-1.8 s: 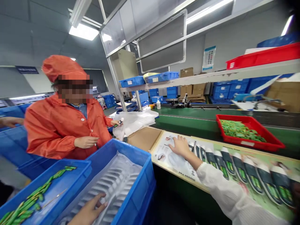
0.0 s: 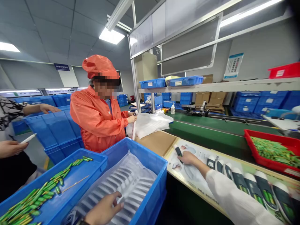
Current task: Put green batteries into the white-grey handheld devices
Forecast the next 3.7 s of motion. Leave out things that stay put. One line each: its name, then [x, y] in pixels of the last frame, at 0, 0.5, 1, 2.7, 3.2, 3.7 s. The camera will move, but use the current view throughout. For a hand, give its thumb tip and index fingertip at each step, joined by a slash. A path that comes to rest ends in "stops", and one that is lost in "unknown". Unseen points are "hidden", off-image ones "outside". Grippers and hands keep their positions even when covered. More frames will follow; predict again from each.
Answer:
white-grey handheld device: [180, 153] [194, 156] [194, 156] hidden hidden hidden
left hand: [124, 203]/[122, 198] [118, 204]/[116, 201] [114, 219]/[110, 213] [114, 195]/[113, 188] unknown
right hand: [178, 156]/[182, 159] [175, 159]/[185, 170] [113, 182]/[119, 182] [122, 175]/[126, 173] unknown

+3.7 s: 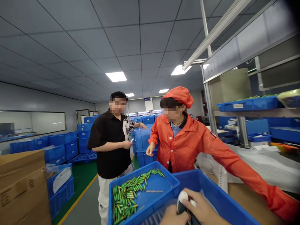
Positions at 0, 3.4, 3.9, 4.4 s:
pair of white-grey handheld devices: [185, 207] hidden [159, 187] [161, 189]
green battery: hidden [177, 191] [185, 187] [176, 184]
right hand: [183, 200]/[184, 203] [175, 185]/[177, 185] [176, 184]/[175, 181] [178, 186]/[174, 184]

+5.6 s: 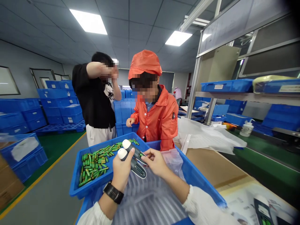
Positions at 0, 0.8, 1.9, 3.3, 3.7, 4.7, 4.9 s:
pair of white-grey handheld devices: [133, 158] [132, 159] [131, 156] [148, 185] [148, 202] [129, 157] [130, 157]
green battery: [142, 154] [142, 164] [139, 154] hidden hidden [138, 158] [139, 158]
left hand: [134, 150]/[131, 153] [133, 148]/[129, 152] [132, 148]/[127, 153] [150, 194]/[149, 185] [147, 217]/[152, 198] [131, 147]/[127, 150] [131, 148]/[127, 152]
right hand: [141, 157]/[144, 156] [140, 167]/[135, 159] [140, 164]/[137, 158] [145, 147]/[144, 148] [118, 166]/[119, 161] [143, 156]/[143, 153] [139, 163]/[138, 160]

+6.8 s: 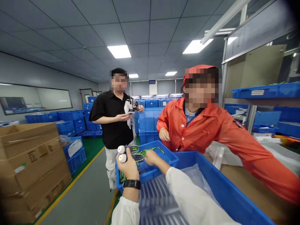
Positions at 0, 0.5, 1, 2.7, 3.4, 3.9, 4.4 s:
pair of white-grey handheld devices: [130, 154] [144, 154] [147, 155] [128, 154] [134, 155] [142, 157] [143, 158]
green battery: [135, 149] [151, 151] [155, 153] hidden hidden hidden [151, 156]
green battery: [135, 148] [151, 149] [155, 150] hidden hidden hidden [151, 154]
left hand: [128, 148]/[122, 150] [143, 148]/[139, 150] [147, 149]/[143, 151] [126, 148]/[120, 151] [133, 149]/[127, 151] [144, 151]/[141, 154] [143, 152]/[140, 153]
right hand: [144, 158]/[145, 157] [158, 161]/[158, 160] [159, 164]/[159, 163] [147, 158]/[145, 158] [148, 163]/[151, 165] [150, 166]/[147, 163] [151, 173]/[146, 164]

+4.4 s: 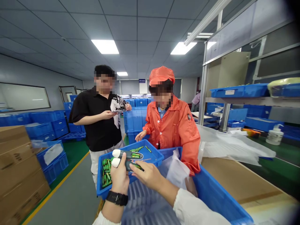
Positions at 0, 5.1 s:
pair of white-grey handheld devices: [127, 160] outside
right hand: [135, 175]/[129, 166] outside

